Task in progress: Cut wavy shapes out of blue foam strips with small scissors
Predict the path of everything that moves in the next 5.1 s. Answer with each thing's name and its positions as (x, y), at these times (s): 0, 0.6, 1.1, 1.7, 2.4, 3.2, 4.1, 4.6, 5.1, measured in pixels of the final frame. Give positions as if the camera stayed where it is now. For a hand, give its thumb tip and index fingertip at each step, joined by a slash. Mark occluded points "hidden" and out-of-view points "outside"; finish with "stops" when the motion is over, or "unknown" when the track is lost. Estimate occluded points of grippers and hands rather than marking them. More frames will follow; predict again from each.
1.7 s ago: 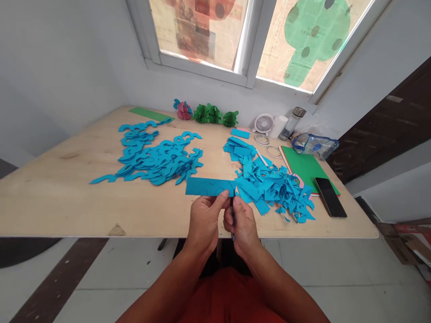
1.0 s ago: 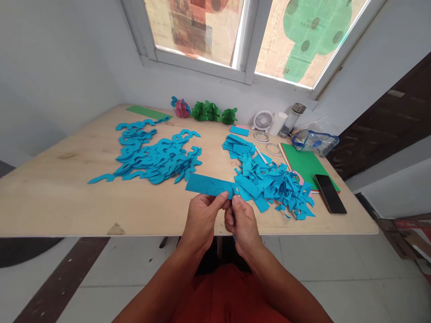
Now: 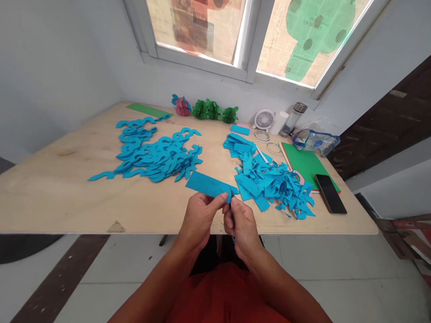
blue foam strip with traced outline: (210, 186) (212, 185) (213, 185) (213, 186) (213, 186) (215, 185) (218, 184) stops

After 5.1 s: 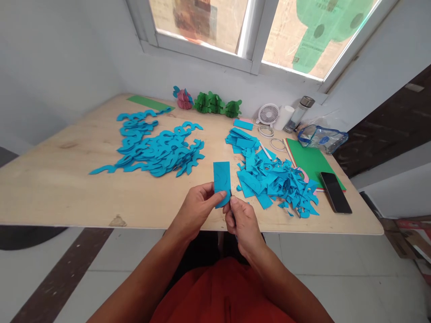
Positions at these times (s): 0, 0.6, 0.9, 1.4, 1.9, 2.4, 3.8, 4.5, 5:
left hand: (230, 193)/(226, 202) (230, 193)/(227, 202) (229, 194)/(226, 200) (227, 194)/(222, 202) (227, 194)/(223, 202) (225, 192)/(219, 200) (224, 195)/(219, 204) (222, 189)/(216, 197) (225, 191)/(218, 199)

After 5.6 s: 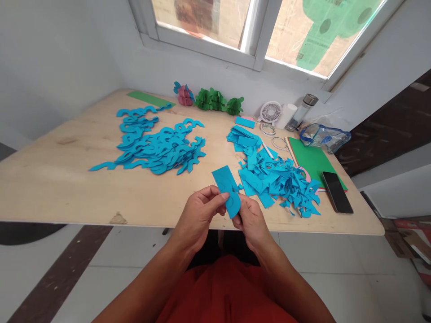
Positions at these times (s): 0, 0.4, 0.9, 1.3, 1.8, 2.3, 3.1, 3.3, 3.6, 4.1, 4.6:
small scissors: hidden hidden hidden hidden (238, 218) (238, 210) (238, 197) stops

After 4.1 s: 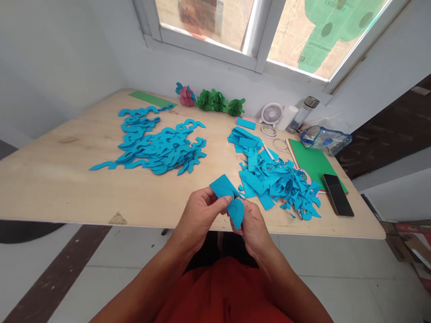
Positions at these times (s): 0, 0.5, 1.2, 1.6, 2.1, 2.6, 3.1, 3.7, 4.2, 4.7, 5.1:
blue foam strip with traced outline: (231, 197) (231, 198) (231, 196) (231, 199) (231, 202) (228, 204) (225, 205) (226, 207) (224, 211) stops
small scissors: (238, 199) (236, 198) (237, 198) (238, 199) (236, 201) (233, 202) (232, 203) (232, 205) stops

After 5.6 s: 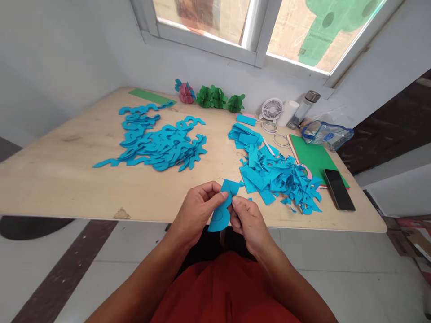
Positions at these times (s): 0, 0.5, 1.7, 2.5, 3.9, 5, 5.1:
blue foam strip with traced outline: (223, 205) (223, 207) (228, 212) (230, 212) (227, 213) stops

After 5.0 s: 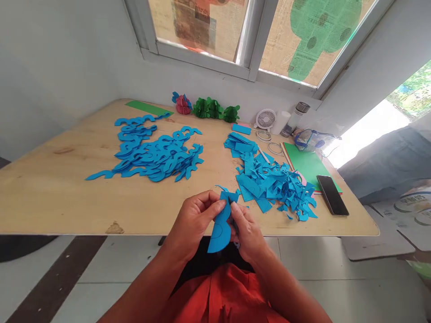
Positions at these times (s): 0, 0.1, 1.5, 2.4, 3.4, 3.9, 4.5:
blue foam strip with traced outline: (222, 222) (222, 222) (221, 223) (213, 226) stops

